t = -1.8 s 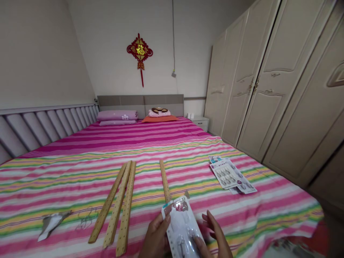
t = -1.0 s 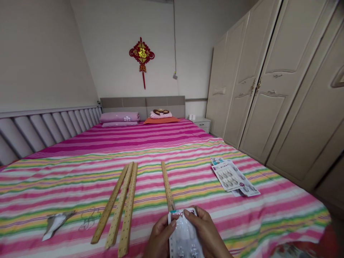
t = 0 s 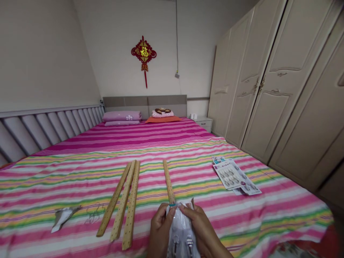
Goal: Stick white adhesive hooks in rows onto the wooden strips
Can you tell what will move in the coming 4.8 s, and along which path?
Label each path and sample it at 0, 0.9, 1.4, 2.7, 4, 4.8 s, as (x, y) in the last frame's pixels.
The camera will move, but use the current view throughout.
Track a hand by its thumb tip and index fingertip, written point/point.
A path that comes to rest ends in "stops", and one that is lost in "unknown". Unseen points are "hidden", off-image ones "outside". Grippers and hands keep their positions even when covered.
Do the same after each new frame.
blister pack of adhesive hooks: (182, 235) (181, 236) (182, 239) (179, 241) (182, 238) (181, 241)
left hand: (175, 208)/(178, 207) (175, 211)/(179, 209) (180, 215)/(184, 216) (172, 205)/(172, 212) (168, 207)/(170, 198) (169, 222)/(180, 214)
right hand: (179, 204)/(177, 206) (178, 203)/(178, 207) (177, 206)/(180, 213) (171, 216)/(174, 220) (181, 209)/(177, 211) unknown

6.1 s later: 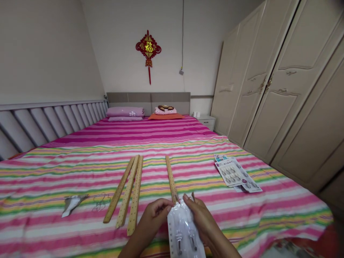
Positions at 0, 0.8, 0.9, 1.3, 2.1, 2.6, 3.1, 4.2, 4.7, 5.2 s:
blister pack of adhesive hooks: (184, 232) (185, 239) (184, 238) (186, 240) (184, 239) (185, 240) (186, 240) (183, 234) (178, 226) (180, 227)
left hand: (172, 206)/(176, 206) (176, 208)/(173, 214) (175, 207)/(173, 212) (179, 216)/(178, 220) (180, 217)/(182, 219) (174, 213)/(173, 219) (180, 221)/(175, 221) (165, 200)/(172, 206) (164, 196)/(161, 186) (170, 207)/(167, 198)
right hand: (185, 193)/(179, 202) (180, 201)/(179, 211) (180, 200)/(180, 211) (181, 204)/(184, 216) (183, 199)/(180, 213) (182, 199)/(180, 209) (183, 201)/(179, 210) (186, 217)/(185, 223) (185, 213)/(181, 215) (187, 212)/(182, 214)

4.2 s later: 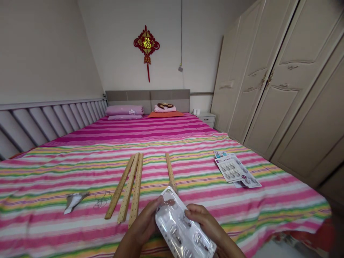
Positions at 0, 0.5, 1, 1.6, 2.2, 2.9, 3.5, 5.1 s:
blister pack of adhesive hooks: (183, 228) (178, 221) (180, 221) (184, 233) (198, 227) (198, 202) (198, 203) (195, 204)
left hand: (165, 196)/(172, 201) (164, 192)/(161, 182) (170, 203)/(167, 194) (177, 211)/(175, 216) (195, 231)/(197, 231) (197, 211)/(191, 208) (196, 208)/(197, 206) (202, 205)/(200, 200)
right hand: (186, 212)/(185, 217) (185, 208)/(181, 210) (187, 207)/(182, 209) (190, 201)/(179, 214) (194, 241)/(191, 234) (199, 212)/(192, 208) (197, 216)/(191, 206) (199, 221)/(199, 203)

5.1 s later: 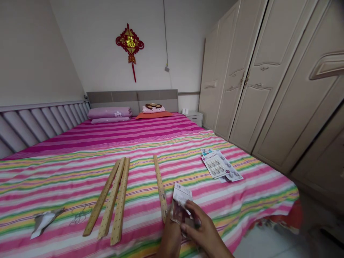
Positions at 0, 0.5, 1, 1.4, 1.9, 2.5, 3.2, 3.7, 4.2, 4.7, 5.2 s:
blister pack of adhesive hooks: (181, 206) (183, 207) (185, 210) (184, 210) (182, 214) (185, 207) (187, 206) (189, 206) (188, 194) (192, 200) (183, 229)
clear adhesive hook: hidden hidden hidden hidden hidden hidden hidden hidden (199, 193) (204, 189) (199, 218)
left hand: (187, 206)/(186, 200) (194, 217)/(189, 209) (192, 216)/(187, 211) (192, 217)/(187, 210) (192, 221)/(188, 209) (195, 220)/(190, 204) (192, 206)/(193, 203) (192, 205)/(190, 206) (191, 196)/(191, 195) (198, 206)/(198, 213) (188, 225)/(188, 232)
right hand: (185, 223)/(185, 204) (192, 218)/(187, 211) (193, 198)/(196, 209) (194, 202)/(193, 203) (188, 216)/(185, 217) (188, 214)/(183, 214) (192, 212)/(185, 211) (196, 198)/(192, 201) (201, 196)/(196, 194) (210, 185)/(208, 188) (201, 205)/(201, 216)

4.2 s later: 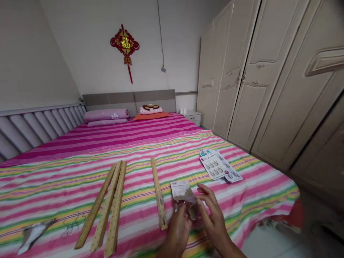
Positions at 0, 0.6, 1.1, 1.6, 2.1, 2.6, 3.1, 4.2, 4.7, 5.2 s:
blister pack of adhesive hooks: (185, 201) (190, 206) (180, 240) (139, 251) (120, 254) stops
clear adhesive hook: (197, 199) (201, 193) (197, 225) (170, 234) (164, 218) (158, 218) stops
left hand: (188, 201)/(189, 200) (196, 212)/(197, 219) (185, 234)/(185, 242) (140, 237)/(144, 235) (145, 216)/(147, 216) (155, 209)/(158, 214) (157, 200)/(160, 207) (156, 205)/(160, 206) (155, 205)/(158, 206) (157, 206)/(160, 202)
right hand: (199, 202)/(193, 200) (208, 189)/(206, 192) (198, 211)/(199, 222) (175, 230)/(176, 238) (170, 209)/(172, 218) (163, 207)/(163, 210) (161, 206)/(161, 211) (158, 207)/(161, 211) stops

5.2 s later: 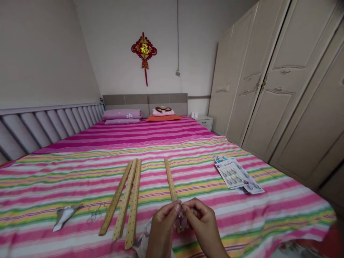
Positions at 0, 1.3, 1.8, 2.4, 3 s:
clear adhesive hook: (181, 218) (180, 226) (181, 227) stops
left hand: (180, 205)/(181, 202) (175, 209)/(175, 214) (178, 214)/(176, 220) (177, 209)/(178, 214) (178, 216)/(176, 218)
right hand: (182, 205)/(183, 210) (178, 212)/(181, 218) (180, 213)/(180, 217) (183, 211)/(181, 213) (181, 214)/(180, 216)

